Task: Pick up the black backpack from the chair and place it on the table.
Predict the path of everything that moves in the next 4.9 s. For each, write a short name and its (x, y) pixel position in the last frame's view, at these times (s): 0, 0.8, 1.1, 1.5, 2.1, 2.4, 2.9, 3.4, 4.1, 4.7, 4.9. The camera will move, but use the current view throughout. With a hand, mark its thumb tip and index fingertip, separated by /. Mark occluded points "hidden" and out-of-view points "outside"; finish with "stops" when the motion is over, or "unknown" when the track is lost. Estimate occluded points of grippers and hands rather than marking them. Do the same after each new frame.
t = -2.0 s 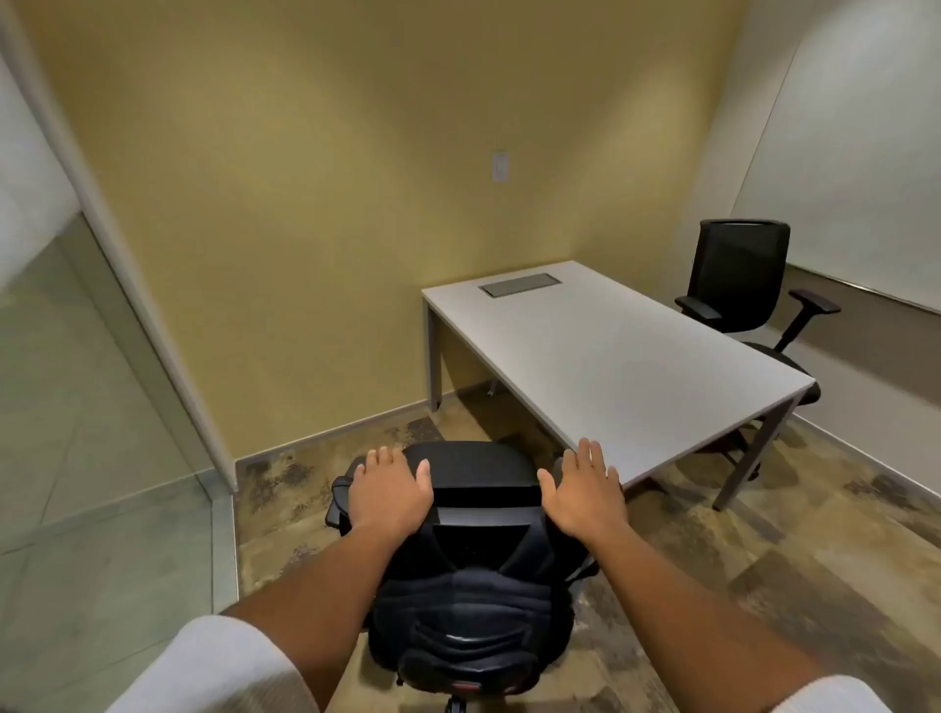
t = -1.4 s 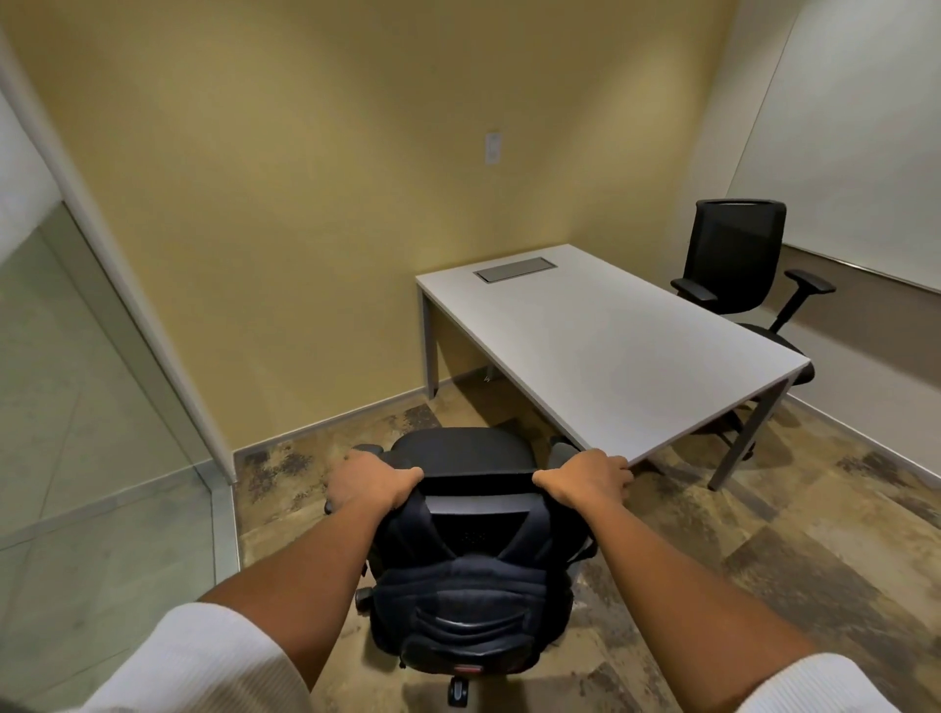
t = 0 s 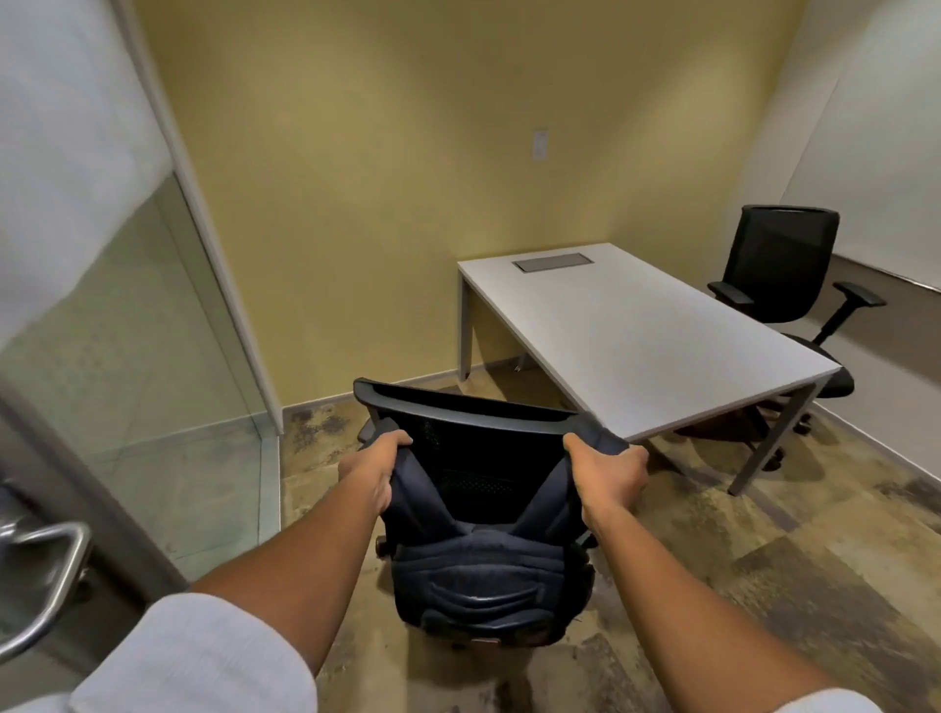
black backpack with red logo: (485, 573) (500, 585) (462, 497) (375, 338) (301, 207) (322, 193) (369, 184) (391, 185) (404, 175) (413, 158) (428, 166)
left hand: (418, 440)/(399, 459) (363, 370)/(375, 405) (277, 282)/(310, 327) (223, 104)/(248, 136) outside/(209, 33) (228, 27)/(250, 60) (302, 64)/(314, 89) (378, 100)/(384, 120) (415, 110)/(418, 127) (428, 105)/(427, 121) (439, 120)/(436, 132)
right hand: (565, 433)/(614, 448) (565, 260)/(592, 259) (530, 106)/(563, 120) outside/(534, 7) (433, 33)/(423, 82) (429, 51)/(420, 91) (453, 69)/(445, 100) (483, 112)/(471, 135) (486, 123)/(473, 141) (485, 119)/(473, 131) (498, 130)/(487, 140)

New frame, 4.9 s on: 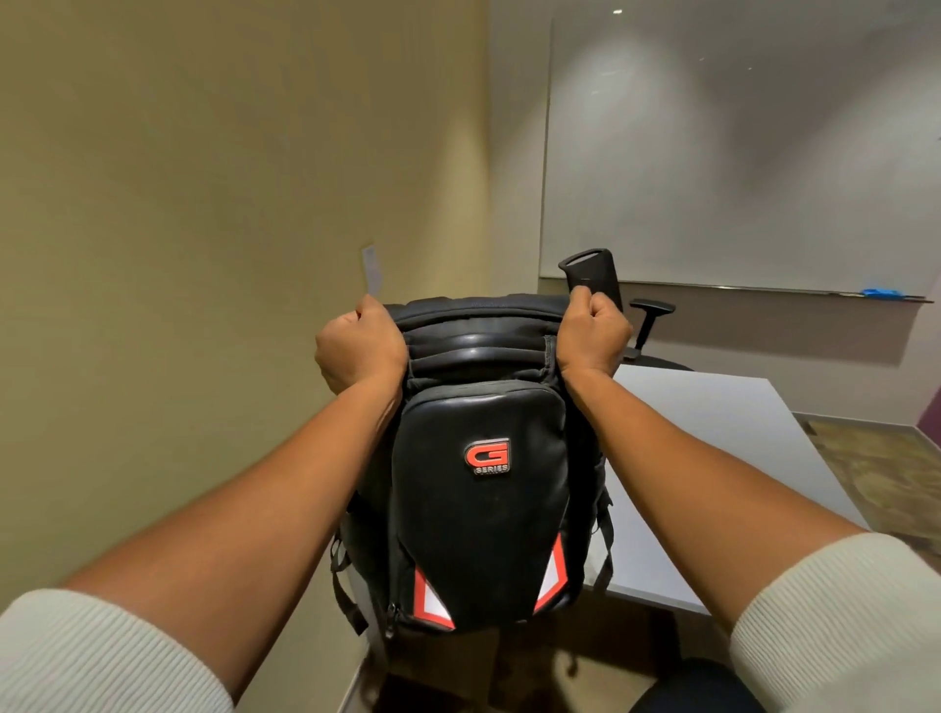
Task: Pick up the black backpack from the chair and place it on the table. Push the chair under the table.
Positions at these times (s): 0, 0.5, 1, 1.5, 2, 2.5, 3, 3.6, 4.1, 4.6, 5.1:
black backpack with red logo: (478, 463) (454, 424) (448, 397) (431, 384) (415, 384) (413, 389) (418, 386) stops
left hand: (358, 309)/(376, 345) (355, 316)/(370, 332) (369, 296)/(377, 309) (378, 300)/(388, 310) (363, 313)/(382, 320) (370, 314)/(378, 333) (380, 314)/(364, 325) (499, 321)/(495, 309) (616, 401)/(606, 383) (762, 467)/(733, 439) (909, 528)/(865, 489)
right hand: (581, 295)/(578, 326) (502, 283)/(500, 304) (489, 268)/(475, 280) (450, 273)/(451, 291) (416, 281)/(421, 295) (424, 285)/(426, 298) (438, 303)/(451, 300) (538, 333)/(557, 320) (680, 413)/(697, 389) (863, 506)/(869, 472) outside

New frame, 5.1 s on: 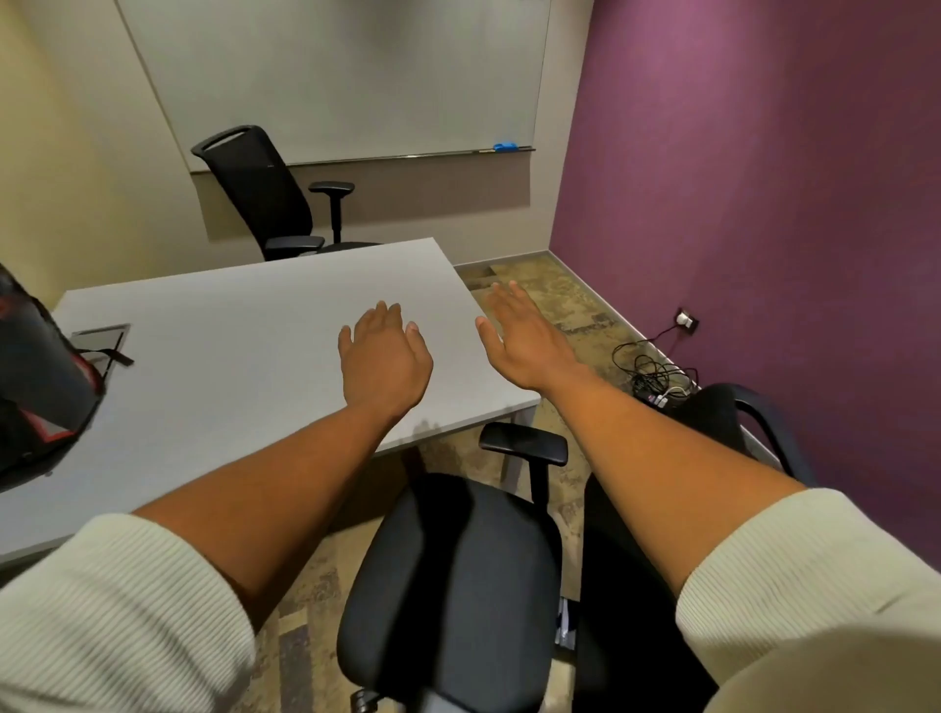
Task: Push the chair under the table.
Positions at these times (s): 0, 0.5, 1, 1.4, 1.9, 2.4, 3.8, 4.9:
black office chair: (515, 588) (515, 588) (515, 588) (515, 588) (515, 588) (515, 588) (682, 535) (467, 508)
left hand: (411, 325)/(394, 305) (538, 365)/(503, 354) (552, 345)/(514, 337) (540, 355)/(500, 348) (677, 435)/(634, 443) (776, 535)/(742, 552) (652, 549)/(620, 575) (378, 487)/(375, 517)
right hand: (484, 318)/(493, 290) (602, 336)/(589, 311) (585, 330)/(566, 308) (564, 331)/(540, 309) (684, 377)/(637, 360) (748, 432)/(695, 419) (658, 464)/(617, 450) (453, 430)/(448, 416)

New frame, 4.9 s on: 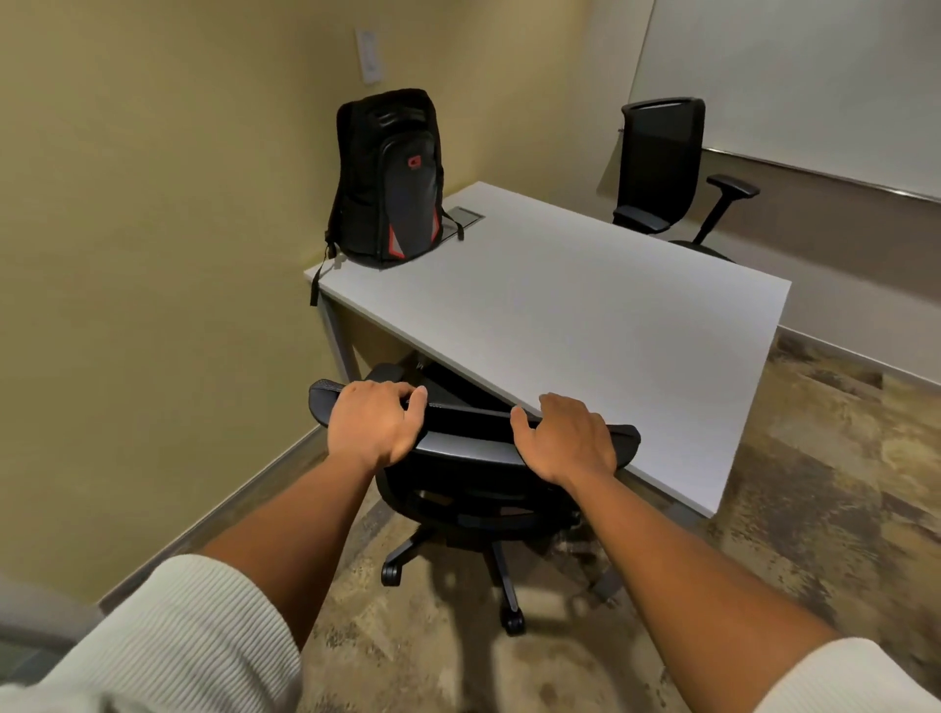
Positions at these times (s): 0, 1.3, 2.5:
black office chair: (473, 473) (453, 419) (462, 394)
left hand: (420, 383)/(415, 407) (382, 290)/(374, 315) (396, 264)/(394, 287)
right hand: (518, 407)/(544, 404) (445, 328)/(485, 328) (457, 300)/(491, 302)

